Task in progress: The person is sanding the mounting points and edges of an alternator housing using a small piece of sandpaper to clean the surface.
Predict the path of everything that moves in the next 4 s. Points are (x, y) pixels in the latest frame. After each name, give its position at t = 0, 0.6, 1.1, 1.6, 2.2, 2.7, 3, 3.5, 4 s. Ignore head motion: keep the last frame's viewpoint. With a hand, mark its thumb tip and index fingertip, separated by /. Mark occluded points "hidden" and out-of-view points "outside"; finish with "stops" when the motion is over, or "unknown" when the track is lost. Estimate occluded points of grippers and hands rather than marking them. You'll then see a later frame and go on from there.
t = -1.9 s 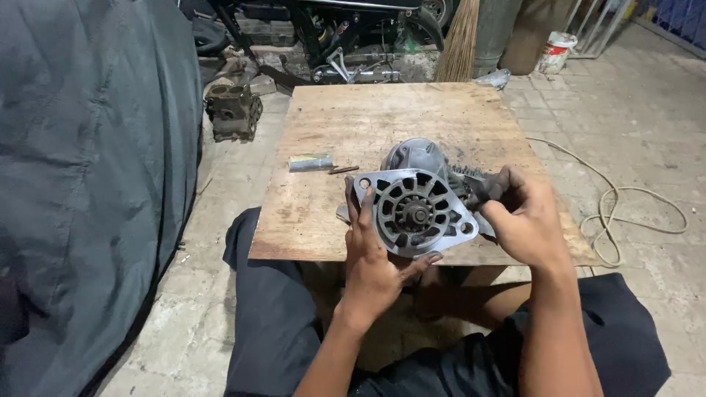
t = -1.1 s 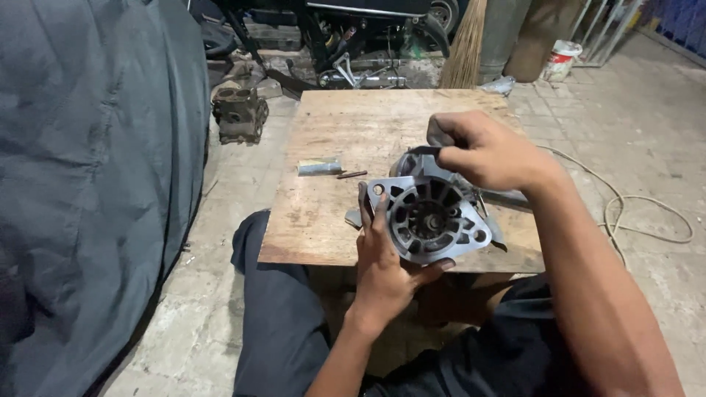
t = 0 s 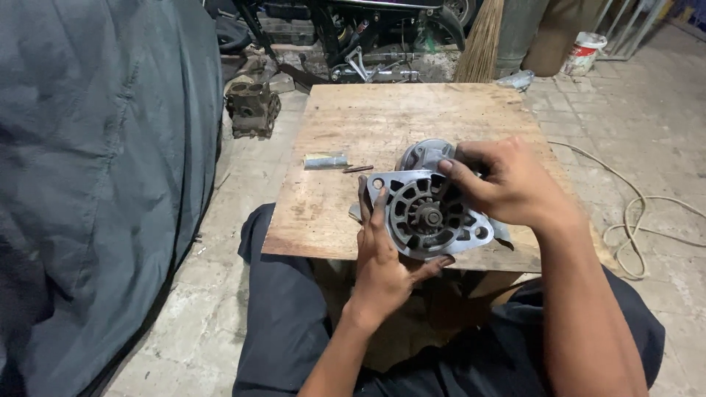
right hand: (447, 167)/(465, 186) (449, 168)/(471, 192) (458, 178)/(493, 196) (462, 177)/(493, 196) (467, 176)/(495, 196) (459, 177)/(489, 201) (462, 175)/(491, 199) (461, 177)/(487, 201) (454, 176)/(477, 200)

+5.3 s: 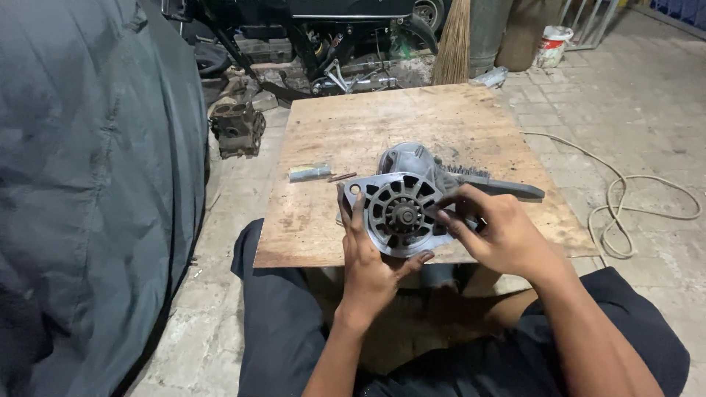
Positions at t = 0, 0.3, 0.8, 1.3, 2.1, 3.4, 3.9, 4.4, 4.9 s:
flat metal scraper blade: (463, 216) (463, 212) (458, 215) (457, 218) (457, 225) (456, 225) (455, 229) (457, 227) (460, 223)
right hand: (441, 219)/(438, 209) (444, 212)/(440, 207) (442, 219)/(443, 222) (440, 223)/(440, 223) (441, 229)/(441, 224) (441, 226)/(442, 225) (443, 232)/(440, 228) (441, 231)/(435, 227) (440, 223)/(433, 219)

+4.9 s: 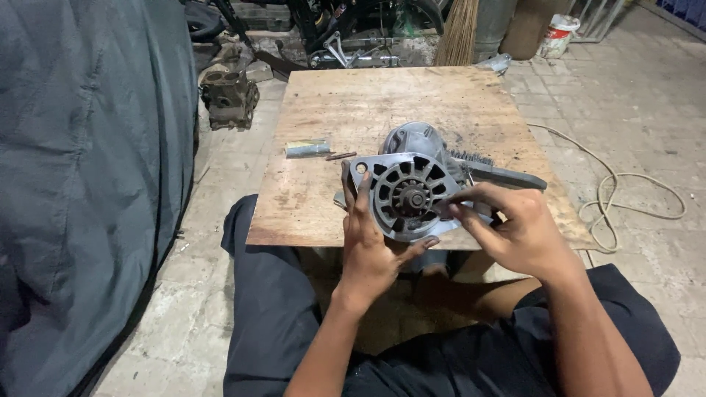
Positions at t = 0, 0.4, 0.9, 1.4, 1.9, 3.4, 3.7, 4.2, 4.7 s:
flat metal scraper blade: (477, 210) (475, 210) (474, 211) (469, 216) (476, 204) (496, 209) (486, 217) (487, 201) (494, 193)
right hand: (455, 208)/(448, 203) (456, 211)/(449, 204) (452, 214)/(452, 215) (449, 215)/(442, 214) (460, 204)/(453, 198) (493, 213)/(473, 205) (465, 233)/(462, 215) (469, 200)/(457, 198) (470, 193)/(459, 196)

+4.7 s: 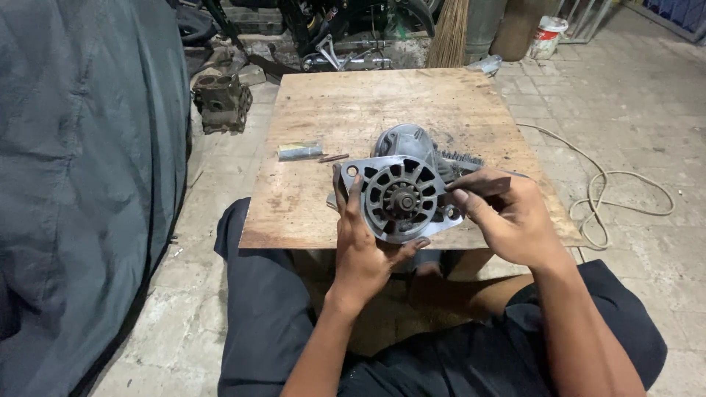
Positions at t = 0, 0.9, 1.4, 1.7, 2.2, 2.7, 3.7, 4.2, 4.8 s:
flat metal scraper blade: (481, 192) (489, 191) (489, 198) (461, 222) (449, 220) (452, 214) (466, 195) (479, 164) hidden
right hand: (458, 192)/(446, 195) (470, 193)/(459, 189) (460, 196)/(456, 199) (438, 220)/(431, 223) (430, 223)/(425, 212) (439, 215)/(435, 217) (474, 211)/(467, 203) (465, 160)/(464, 155) (422, 235)/(422, 240)

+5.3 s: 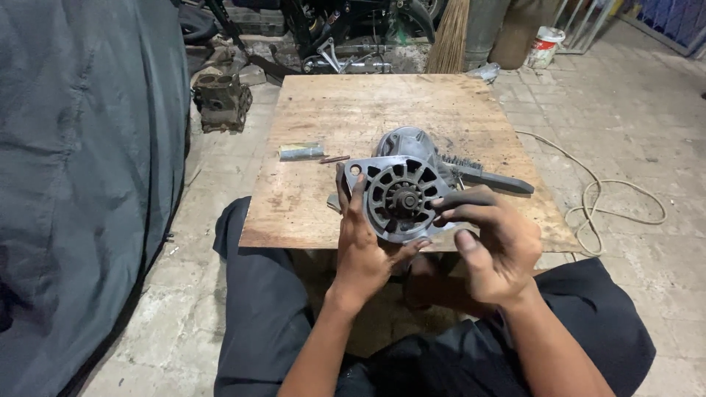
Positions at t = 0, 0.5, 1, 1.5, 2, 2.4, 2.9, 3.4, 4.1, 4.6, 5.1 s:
flat metal scraper blade: hidden hidden hidden (513, 147) (488, 157) (472, 163) (456, 169) (496, 144) (458, 197) (455, 194) (463, 190)
left hand: (427, 244)/(367, 180) (412, 236)/(376, 188) (391, 253)/(357, 192) (428, 246)/(364, 179) (428, 249)/(365, 180) (430, 249)/(365, 179) (431, 249)/(367, 182) (428, 249)/(363, 185) (428, 251)/(366, 185) (428, 251)/(365, 185) (431, 248)/(363, 179)
right hand: (460, 233)/(446, 221) (366, 277)/(351, 245) (342, 271)/(345, 246) (492, 136)/(489, 143) (442, 198)/(449, 193) (439, 196)/(444, 197) (447, 181)/(451, 176) (502, 145)/(517, 125) (433, 176)/(432, 176) (437, 172)/(436, 178) (444, 169)/(446, 178)

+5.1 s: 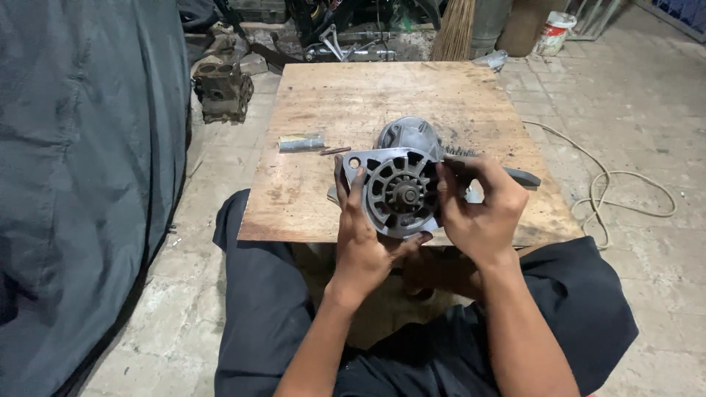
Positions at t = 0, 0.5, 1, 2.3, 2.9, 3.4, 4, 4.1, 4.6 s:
flat metal scraper blade: (466, 182) (456, 179) (450, 160) (432, 183) (462, 152) (457, 171) (463, 166) stops
right hand: (447, 161)/(448, 169) (438, 156)/(442, 157) (428, 140)/(430, 142) (406, 160)/(404, 165) (463, 147)/(462, 154) (455, 163)/(462, 164) (466, 162)/(471, 163) (473, 171)/(476, 167) (470, 162)/(472, 163)

